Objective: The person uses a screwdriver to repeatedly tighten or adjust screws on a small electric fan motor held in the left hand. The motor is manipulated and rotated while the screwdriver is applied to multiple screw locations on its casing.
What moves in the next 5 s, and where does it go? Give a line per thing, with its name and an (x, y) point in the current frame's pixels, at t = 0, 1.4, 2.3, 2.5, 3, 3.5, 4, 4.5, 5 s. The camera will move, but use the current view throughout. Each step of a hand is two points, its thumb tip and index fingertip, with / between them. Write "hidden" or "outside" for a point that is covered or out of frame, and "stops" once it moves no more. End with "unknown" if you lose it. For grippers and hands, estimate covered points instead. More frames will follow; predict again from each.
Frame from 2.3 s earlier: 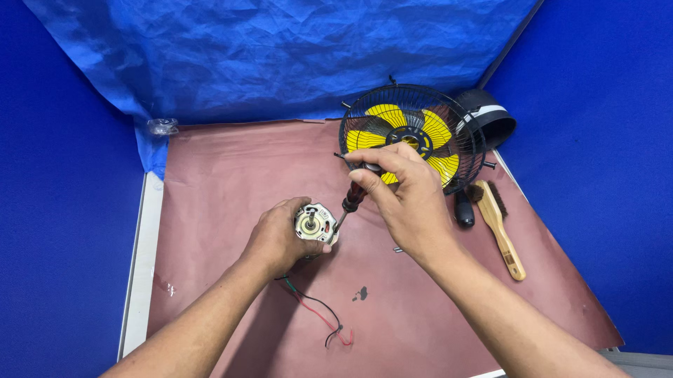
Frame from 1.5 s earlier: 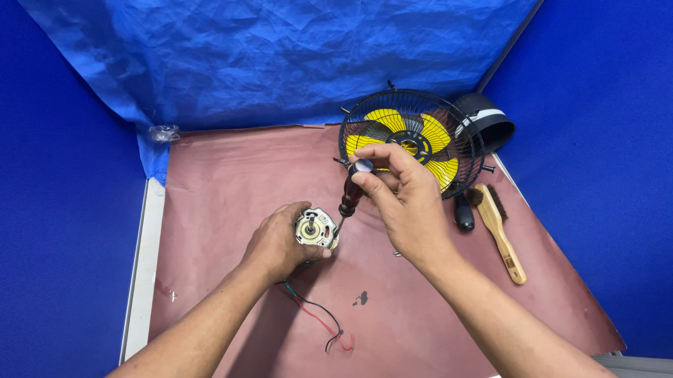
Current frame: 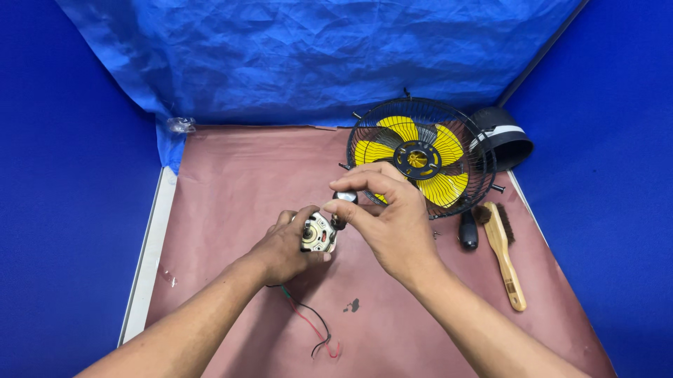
screwdriver with dark red handle: (341, 213) (340, 206) (337, 202) (339, 203) (334, 203) (335, 207) (334, 203) (329, 205) (334, 201)
right hand: (330, 204)/(331, 184) (346, 191)/(348, 168) (344, 183)/(338, 166) (344, 188)/(344, 168) (343, 184)/(332, 172) (334, 194)/(334, 175) (338, 189)/(336, 166) (330, 191)/(327, 171) (339, 181)/(332, 169)

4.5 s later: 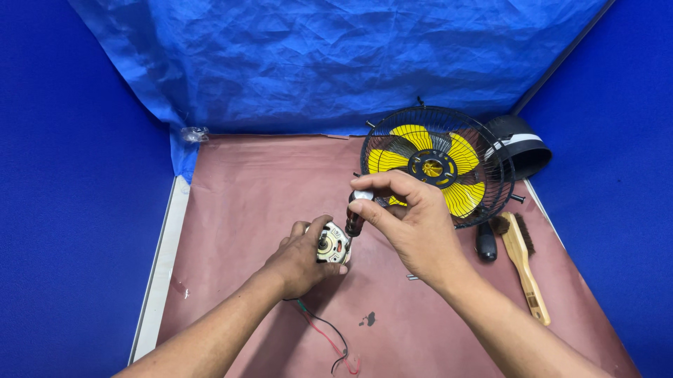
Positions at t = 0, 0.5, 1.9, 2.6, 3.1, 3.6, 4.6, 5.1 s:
right hand: (356, 207)/(353, 186) (366, 196)/(358, 184) (357, 206)/(356, 184) (355, 199)/(351, 183) (352, 212)/(355, 191) (361, 204)/(358, 186) (352, 211)/(350, 192) (355, 206)/(356, 181)

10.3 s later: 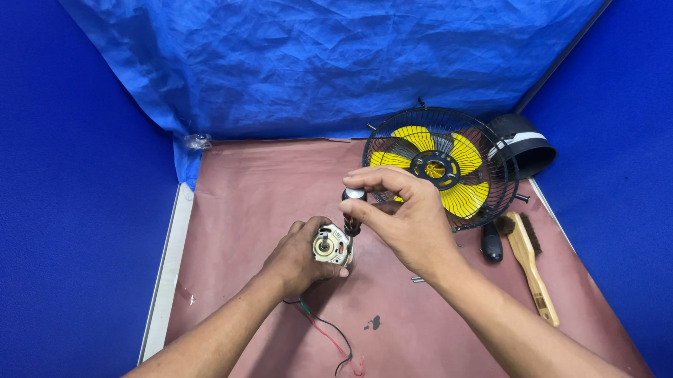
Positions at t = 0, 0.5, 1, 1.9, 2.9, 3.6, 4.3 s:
screwdriver with dark red handle: (352, 220) (355, 218) (352, 217) (357, 218) (383, 196) (376, 210) (373, 209)
right hand: (348, 206)/(349, 187) (354, 204)/(352, 184) (351, 207)/(343, 172) (354, 205)/(349, 177) (396, 181)/(398, 157) (384, 197)/(384, 174) (376, 199)/(379, 172)

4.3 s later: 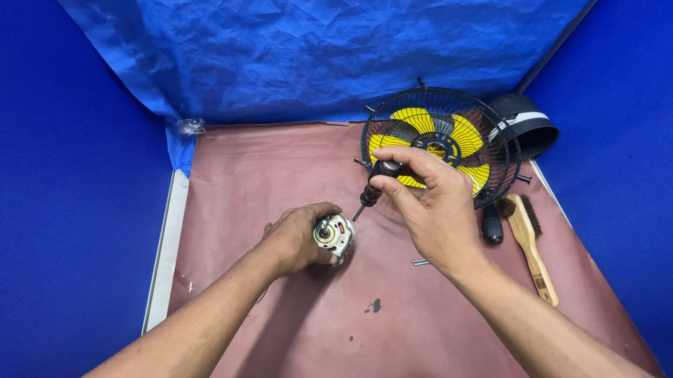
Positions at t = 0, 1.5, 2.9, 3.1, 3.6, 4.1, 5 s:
screwdriver with dark red handle: (372, 191) (366, 197) (365, 193) (359, 198) (362, 198) stops
left hand: (334, 266)/(339, 214) (334, 265)/(339, 214) (334, 262)/(338, 211) (336, 262)/(339, 210) (336, 261)/(340, 210) (335, 257)/(334, 199) (342, 259)/(330, 202)
right hand: (376, 181)/(378, 153) (369, 186)/(368, 157) (367, 183)/(358, 156) (354, 193)/(349, 164) (365, 199)/(351, 168) (358, 198)/(343, 163) (359, 193)/(353, 154)

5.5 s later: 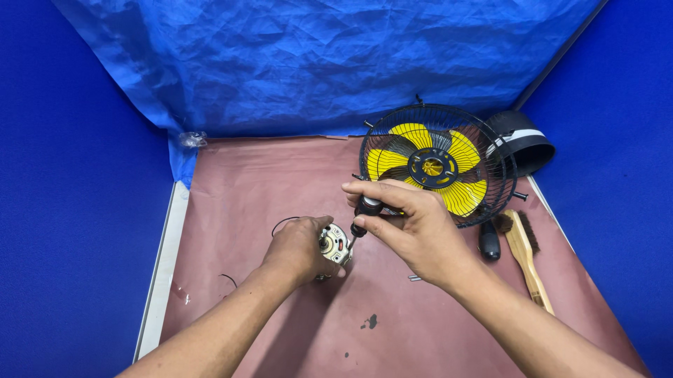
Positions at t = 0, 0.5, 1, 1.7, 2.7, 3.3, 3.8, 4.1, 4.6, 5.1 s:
screwdriver with dark red handle: (362, 219) (351, 210) (356, 212) stops
right hand: (359, 224)/(346, 187) (344, 219)/(341, 188) (358, 209)/(349, 175) (365, 212)/(358, 174) (364, 193)/(360, 171) (357, 198)/(360, 179) (355, 194)/(353, 172) (361, 193)/(360, 174) stops

